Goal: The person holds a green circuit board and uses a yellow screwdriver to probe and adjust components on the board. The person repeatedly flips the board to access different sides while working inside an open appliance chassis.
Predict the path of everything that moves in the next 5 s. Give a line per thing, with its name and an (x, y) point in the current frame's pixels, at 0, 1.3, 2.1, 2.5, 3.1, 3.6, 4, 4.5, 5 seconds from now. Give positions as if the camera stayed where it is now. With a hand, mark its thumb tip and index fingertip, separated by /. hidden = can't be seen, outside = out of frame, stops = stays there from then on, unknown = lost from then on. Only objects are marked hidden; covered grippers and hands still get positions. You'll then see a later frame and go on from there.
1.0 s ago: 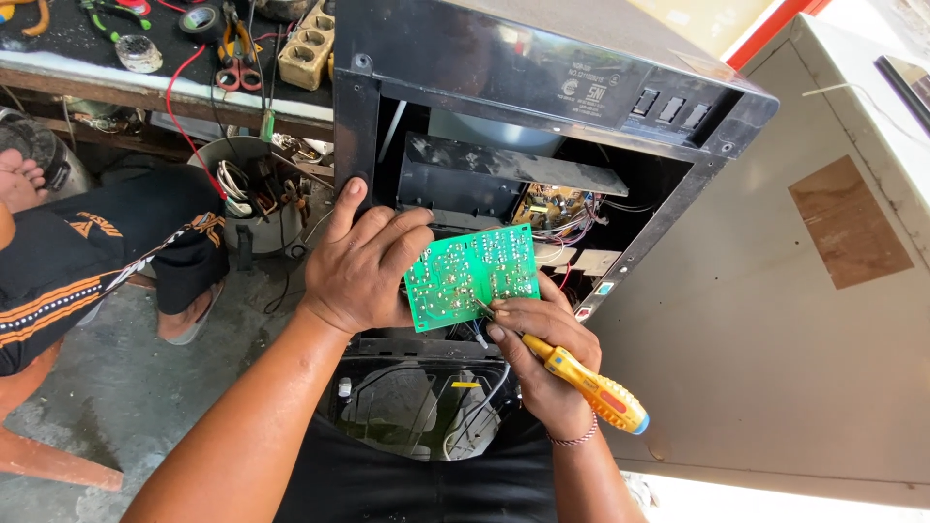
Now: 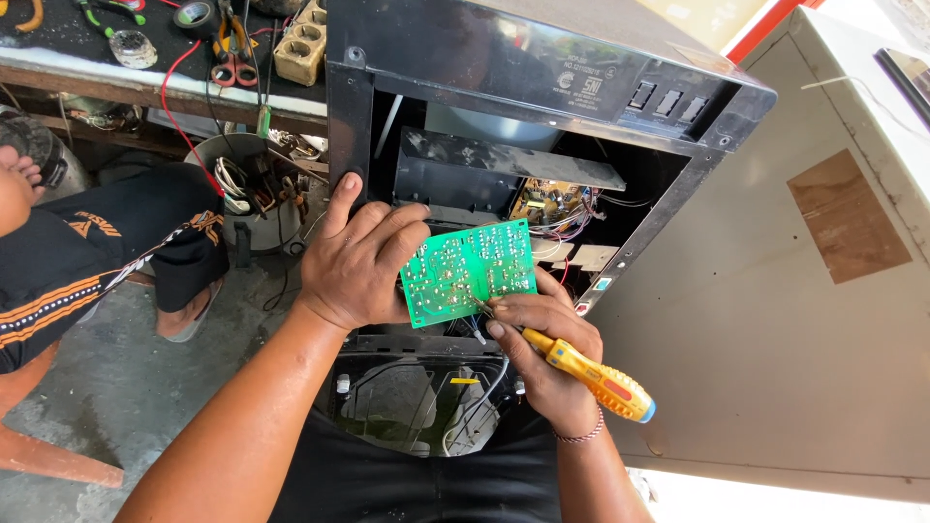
yellow screwdriver: (578, 366) (581, 345) (532, 389) (531, 386) (532, 387) (534, 382) (530, 384) stops
right hand: (488, 324)/(495, 316) (489, 314)/(493, 304) (469, 330)/(466, 326) (463, 329)/(461, 321) (461, 330)/(459, 323) (469, 321)/(468, 314) (467, 323)/(459, 318) (467, 326)/(463, 319) (456, 323)/(456, 321)

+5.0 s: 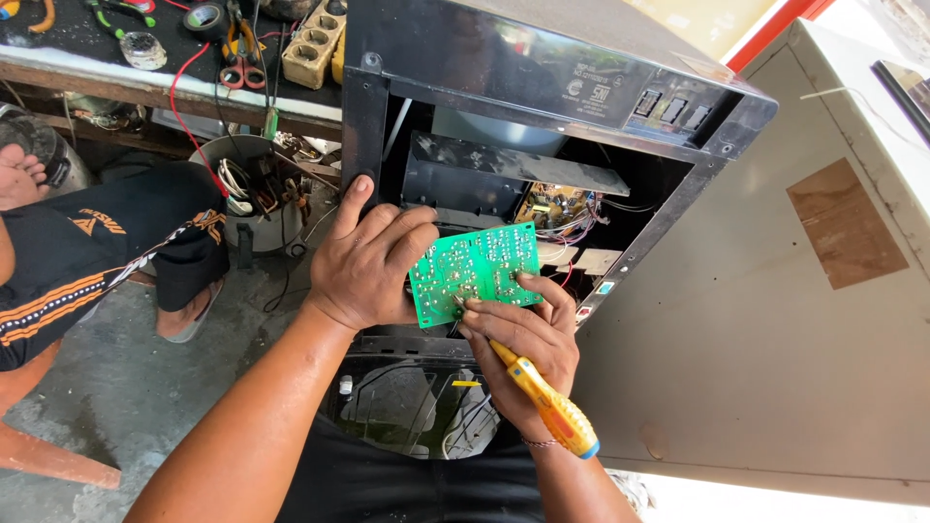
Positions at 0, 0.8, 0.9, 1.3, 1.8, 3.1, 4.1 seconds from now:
yellow screwdriver: (533, 384) (543, 379) (539, 380) (542, 380) (544, 379) (559, 377) (566, 357)
right hand: (463, 324)/(464, 322) (472, 322)/(474, 315) (469, 322)/(471, 316) (473, 321)/(475, 314) (474, 318)/(478, 312) (484, 317)/(490, 311) (484, 311)/(482, 306)

